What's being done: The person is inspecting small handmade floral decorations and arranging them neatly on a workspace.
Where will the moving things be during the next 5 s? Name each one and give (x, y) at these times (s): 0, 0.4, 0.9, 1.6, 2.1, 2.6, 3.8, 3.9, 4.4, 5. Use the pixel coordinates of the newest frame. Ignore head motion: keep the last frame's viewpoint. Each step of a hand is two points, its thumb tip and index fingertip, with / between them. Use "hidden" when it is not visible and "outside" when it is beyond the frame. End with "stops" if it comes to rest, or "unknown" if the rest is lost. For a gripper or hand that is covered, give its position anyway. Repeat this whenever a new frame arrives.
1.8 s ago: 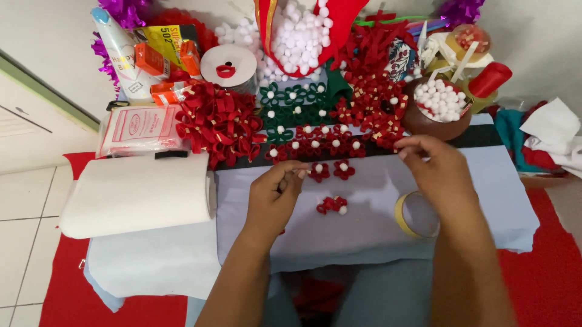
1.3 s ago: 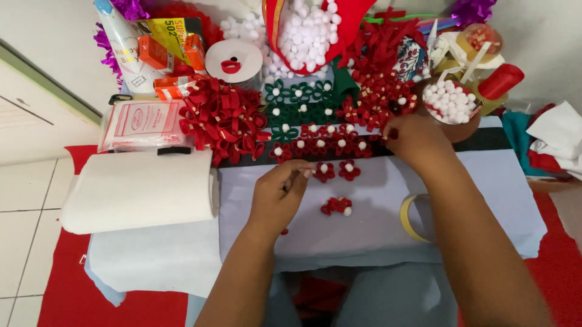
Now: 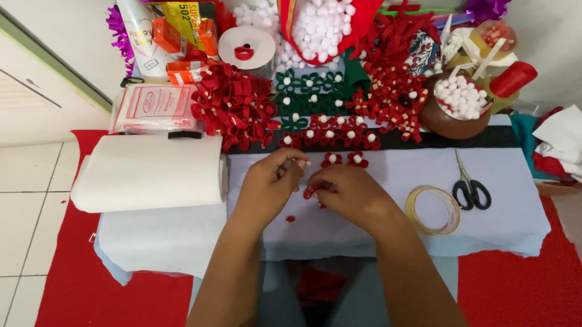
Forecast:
small glue bottle: (298, 163) (300, 171) (291, 161) (273, 153) (313, 176) (311, 176) (304, 176) (301, 176) (307, 178) (306, 173)
red ribbon loop petal: hidden hidden hidden hidden hidden (332, 184) (311, 188) stops
bunch of red ribbon petals: (310, 192) (304, 213) stops
left hand: (298, 162)/(308, 158) (297, 174)/(308, 169) (289, 162)/(301, 151) (274, 151)/(283, 141) (315, 177)/(323, 162) (309, 178)/(319, 169) (300, 175)/(305, 160) (298, 174)/(302, 161) (302, 176)/(307, 160) (307, 172)/(313, 157)
right hand: (317, 190)/(309, 184) (337, 194)/(329, 179) (347, 188)/(347, 179) (281, 218)/(280, 219) (318, 194)/(328, 186) (332, 183)/(336, 182) (319, 188)/(321, 189) (320, 187)/(320, 188) (319, 185)/(318, 186) (356, 169)/(354, 167)

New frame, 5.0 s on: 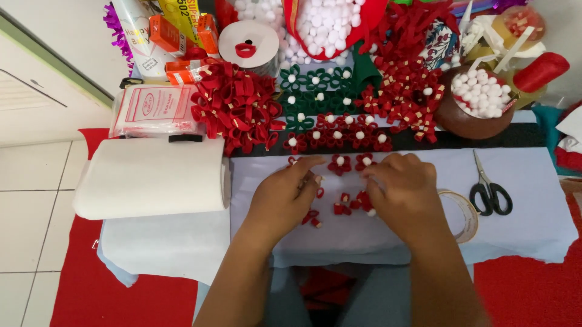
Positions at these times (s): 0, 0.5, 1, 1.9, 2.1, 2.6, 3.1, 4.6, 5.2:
red ribbon flower with white pom-pom: (339, 163) (339, 163) (339, 163) (344, 167) (342, 169) (327, 164) (317, 164) stops
small glue bottle: (315, 181) (323, 185) (330, 186) (268, 152) (267, 152) (265, 152) (266, 152) (284, 163) (285, 163)
left hand: (316, 180)/(322, 163) (323, 184)/(333, 165) (328, 190)/(326, 141) (266, 153)/(269, 134) (268, 152)/(273, 138) (265, 151)/(273, 139) (266, 153)/(274, 141) (285, 161)/(288, 137) (286, 161)/(291, 139)
right hand: (368, 174)/(365, 172) (360, 166)/(357, 164) (360, 164)/(358, 166) (345, 165)/(351, 162) (346, 170)/(350, 164) (329, 163)/(333, 157) (322, 166)/(324, 158) (369, 160)/(373, 161) (359, 175)/(358, 156)

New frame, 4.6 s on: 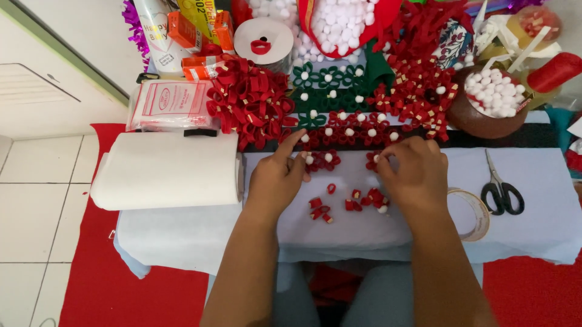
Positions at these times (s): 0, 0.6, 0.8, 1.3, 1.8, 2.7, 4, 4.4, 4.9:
red ribbon flower with white pom-pom: (375, 161) (377, 160) (377, 160) (374, 163) (372, 159) (351, 159) (346, 160) (356, 160) (356, 160)
small glue bottle: (299, 157) (301, 157) (301, 157) (302, 156) (303, 157) (302, 156) (317, 163) (306, 155) (292, 144)
left hand: (300, 156)/(303, 132) (302, 155)/(307, 134) (301, 155)/(307, 135) (302, 155)/(307, 135) (303, 155)/(308, 137) (303, 155)/(310, 138) (317, 163)/(324, 141) (305, 156)/(313, 135) (290, 143)/(298, 126)
right hand: (382, 157)/(386, 158) (373, 171)/(372, 152) (373, 170)/(371, 149) (370, 167)/(369, 152) (363, 165)/(363, 150) (349, 164)/(347, 150) (349, 159)/(346, 152) (406, 154)/(393, 139) (382, 162)/(376, 162)

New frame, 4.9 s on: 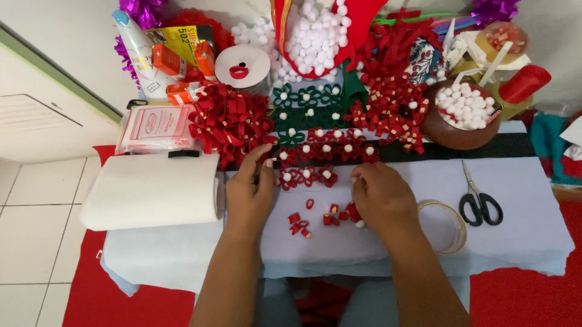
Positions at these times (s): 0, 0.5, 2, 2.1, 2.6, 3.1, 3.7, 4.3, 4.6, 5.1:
small glue bottle: (266, 163) (266, 162) (282, 170) (282, 170) (281, 170) (280, 170) (287, 181) (293, 198) stops
left hand: (265, 163)/(271, 146) (264, 161)/(272, 149) (282, 168)/(291, 159) (281, 167)/(290, 160) (278, 167)/(290, 159) (278, 167)/(287, 158) (287, 183)/(299, 167) (286, 197)/(298, 183) stops
right hand: (358, 178)/(354, 177) (352, 186)/(350, 195) (323, 206)/(322, 202) (306, 213)/(307, 212) (301, 221)/(304, 222) (303, 210)/(306, 211) (328, 201)/(321, 202) (327, 200)/(329, 201) (365, 181)/(367, 179) (344, 211)/(347, 205)

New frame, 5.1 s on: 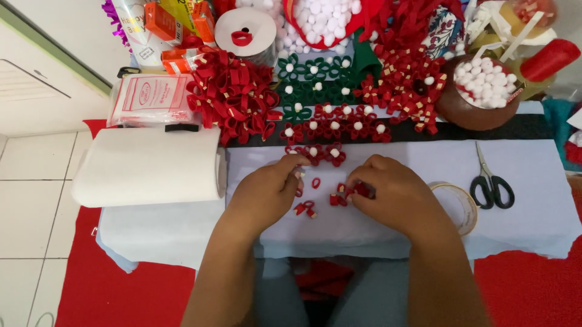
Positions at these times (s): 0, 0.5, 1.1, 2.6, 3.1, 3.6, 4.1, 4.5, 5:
small glue bottle: (297, 174) (301, 175) (306, 184) (305, 179) (302, 176) (290, 165) (286, 169) (291, 171) (318, 174)
red ribbon loop petal: hidden hidden hidden (348, 175) (370, 173) (264, 271) (302, 213) (334, 186) (328, 188)
left hand: (292, 176)/(304, 163) (296, 177)/(310, 158) (304, 183)/(311, 166) (302, 180)/(320, 162) (297, 174)/(319, 157) (284, 166)/(306, 146) (282, 169)/(299, 148) (285, 174)/(302, 151) (315, 173)/(328, 149)
right hand: (350, 191)/(352, 184) (348, 184)/(349, 177) (337, 172)/(339, 170) (350, 173)/(345, 170) (377, 173)/(367, 171) (268, 262)/(263, 263) (305, 208)/(299, 208) (342, 184)/(335, 181) (331, 185)/(326, 181)

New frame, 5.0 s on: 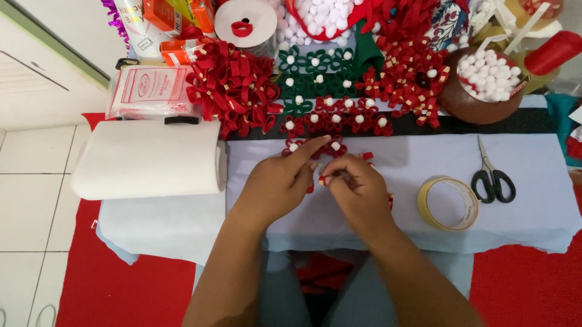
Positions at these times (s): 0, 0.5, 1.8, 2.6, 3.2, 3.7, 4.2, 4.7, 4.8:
small glue bottle: (313, 167) (314, 172) (303, 170) (306, 170) (309, 171) (300, 167) (306, 173) stops
red ribbon loop petal: (307, 179) (307, 179) (307, 179) (309, 190) (313, 190) (308, 185) stops
left hand: (310, 166)/(324, 142) (308, 173)/(330, 149) (300, 168)/(317, 146) (305, 168)/(322, 149) (306, 167)/(321, 151) (297, 164)/(312, 146) (302, 167)/(319, 151) stops
right hand: (327, 179)/(322, 174) (335, 187)/(325, 187) (323, 185)/(319, 189) (331, 190)/(324, 182) (326, 193)/(326, 185) (322, 187)/(321, 180) (322, 190)/(326, 185) (321, 189)/(323, 183) (322, 190)/(322, 182)

